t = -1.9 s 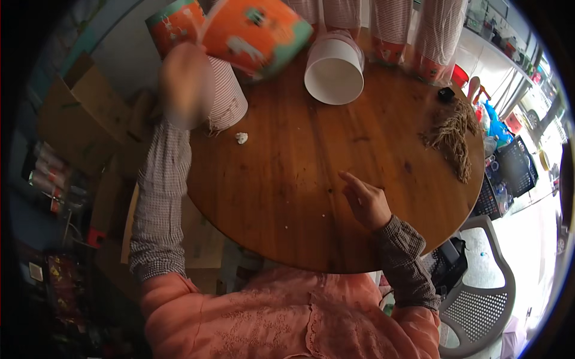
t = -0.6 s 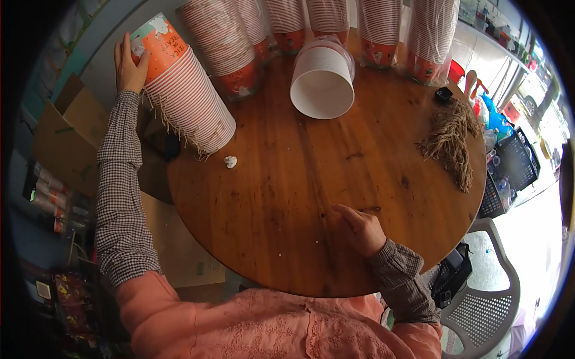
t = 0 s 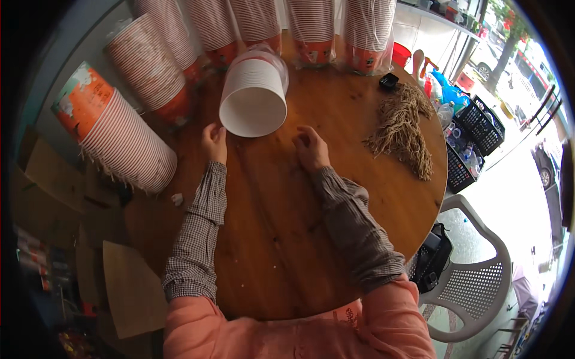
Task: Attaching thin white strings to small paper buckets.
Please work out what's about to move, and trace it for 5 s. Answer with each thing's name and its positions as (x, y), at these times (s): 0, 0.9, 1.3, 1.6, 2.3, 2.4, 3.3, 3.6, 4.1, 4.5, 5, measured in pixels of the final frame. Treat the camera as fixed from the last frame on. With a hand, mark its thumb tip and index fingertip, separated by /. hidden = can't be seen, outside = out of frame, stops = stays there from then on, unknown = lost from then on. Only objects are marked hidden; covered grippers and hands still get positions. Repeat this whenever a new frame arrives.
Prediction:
orange printed paper bucket: (252, 110) (259, 112) (251, 115) (261, 147) (267, 155) stops
thin pale string: hidden hidden hidden hidden hidden hidden (386, 143) (337, 174) stops
left hand: (227, 126)/(216, 121) (240, 129)/(234, 130) (246, 139)/(241, 135) (242, 169)/(237, 161) (236, 168)/(224, 146) (243, 182)/(233, 161) (303, 210)/(306, 205) (290, 193)/(297, 217) (291, 199)/(294, 208) (289, 197)/(291, 202) (293, 201)/(295, 210)
right hand: (296, 135)/(300, 130) (291, 117)/(297, 116) (307, 114)/(301, 118) (391, 137)/(392, 134) (379, 147)/(378, 146) (378, 146)/(375, 144) (363, 163)/(362, 158) (308, 206)/(302, 202) (306, 203)/(304, 199) stops

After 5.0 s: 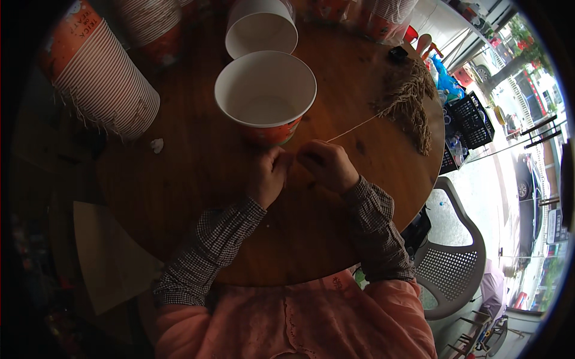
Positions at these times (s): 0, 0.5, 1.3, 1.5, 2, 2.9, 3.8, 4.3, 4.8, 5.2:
orange printed paper bucket: (266, 96) (266, 96) (256, 98) (250, 100) (261, 105) (272, 107) (259, 105) (262, 104) (258, 108) (258, 108)
thin pale string: (341, 135) (343, 133) (348, 127) (344, 133) (344, 134) (350, 131) (332, 138) (337, 137) (330, 139) (327, 140)
left hand: (291, 154)/(291, 164) (292, 157)/(289, 154) (268, 135)/(266, 125) (267, 135)/(263, 128) (274, 142)/(271, 134) (269, 143)/(272, 136) (270, 153)/(269, 136) (272, 144)/(269, 114) (271, 162)/(262, 152) (272, 159)/(274, 155)
right hand: (303, 159)/(302, 154) (303, 160)/(302, 154) (296, 140)/(293, 140) (286, 143)/(286, 141) (286, 142)/(288, 140) (293, 146)/(298, 138) (278, 153)/(282, 121) (293, 153)/(295, 131) (292, 150)/(293, 139) (292, 153)/(292, 146)

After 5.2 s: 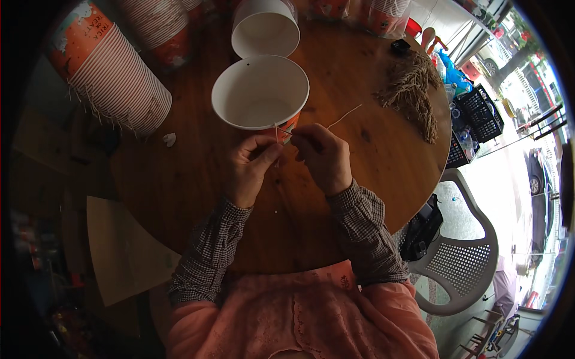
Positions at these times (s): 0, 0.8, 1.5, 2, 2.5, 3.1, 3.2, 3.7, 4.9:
orange printed paper bucket: (261, 97) (265, 87) (269, 86) stops
thin pale string: (331, 126) (343, 119) (309, 130) (304, 126) (311, 123) (307, 134) (306, 132) (305, 131) (314, 138)
left hand: (279, 144)/(281, 141) (301, 123)/(302, 115) (300, 118)/(297, 118) (299, 115)/(299, 119) (288, 118)/(282, 116) (302, 95)/(300, 108) (303, 92)/(303, 104) (301, 101)/(303, 105) (304, 107)/(306, 101)
right hand: (297, 139)/(297, 133) (316, 133)/(316, 131) (319, 129)/(322, 122) (306, 134)/(308, 125) (323, 124)/(324, 122) (327, 116)/(329, 110) (319, 112)/(319, 103) (308, 103)/(304, 95) (316, 109)/(319, 105)

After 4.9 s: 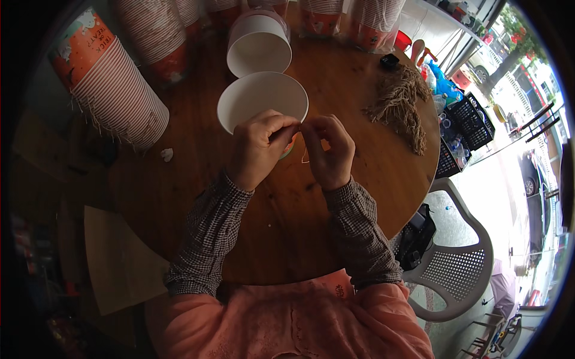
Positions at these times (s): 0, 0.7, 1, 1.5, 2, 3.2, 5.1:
orange printed paper bucket: (263, 106) (263, 107) (264, 107) (265, 108) (264, 108) (261, 107) (294, 154)
thin pale string: (304, 154) (298, 155) (292, 157) (304, 152) (307, 153) (327, 128) (347, 98)
left hand: (294, 126)/(296, 120) (288, 120)/(297, 129) (290, 119)/(297, 128) (294, 123)/(298, 126) (284, 124)/(284, 126) (263, 131)/(261, 127) (279, 120)/(278, 111)
right hand: (306, 128)/(308, 124) (297, 133)/(297, 126) (300, 130)/(303, 119) (315, 124)/(317, 119) (328, 117)/(328, 116) (382, 128)/(389, 116) (421, 110)/(414, 94)

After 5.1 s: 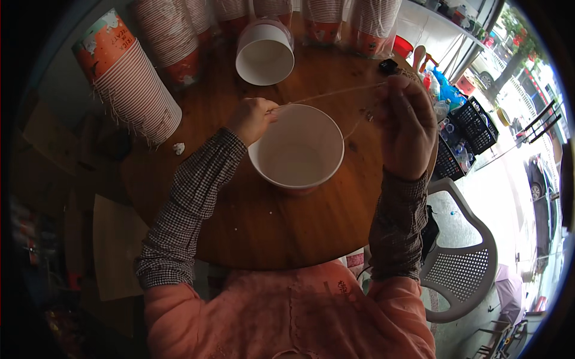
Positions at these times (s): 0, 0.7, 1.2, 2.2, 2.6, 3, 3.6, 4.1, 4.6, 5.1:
orange printed paper bucket: (296, 149) (280, 138) (280, 138) (280, 138) (280, 138) (280, 138) (280, 138) (277, 138) (267, 144) (269, 148)
thin pale string: (340, 92) (277, 140) (298, 202) (274, 170) (276, 169) (276, 169) (271, 152) (322, 120) (314, 126) (315, 129)
left hand: (282, 117)/(282, 109) (280, 182)/(308, 190) (290, 230)/(285, 238) (276, 221)/(273, 233) (273, 216)/(274, 224) (294, 218)/(287, 226) (306, 202)/(298, 189) (292, 164)/(293, 152) (281, 169)/(284, 154) (287, 180)/(292, 169)
right hand: (399, 92)/(391, 80) (330, 160)/(321, 153) (332, 210)/(323, 200) (291, 232)/(292, 228) (301, 227)/(302, 222) (303, 226)/(305, 222) (352, 171)/(351, 171) (314, 168)/(315, 165) (301, 175)/(303, 172) (300, 180)/(306, 173)

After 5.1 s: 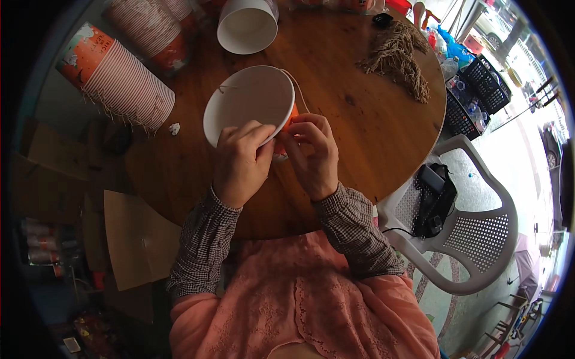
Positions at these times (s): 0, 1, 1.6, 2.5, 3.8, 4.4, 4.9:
orange printed paper bucket: (251, 109) (253, 112) (253, 112) (266, 116) (276, 121) stops
thin pale string: (295, 83) (265, 128) (276, 123) (273, 114) (274, 108) (290, 94) (291, 94)
left hand: (272, 140)/(275, 127) (263, 125)/(260, 123) (274, 133)/(270, 129) (280, 137)/(283, 133) (261, 115)/(270, 112) (257, 131)/(265, 126) (258, 131)/(266, 125)
right hand: (286, 138)/(291, 130) (275, 139)/(273, 134) (286, 135)/(279, 110) (305, 139)/(301, 126) (276, 119)/(273, 113) (278, 131)/(276, 124) (278, 132)/(275, 126)

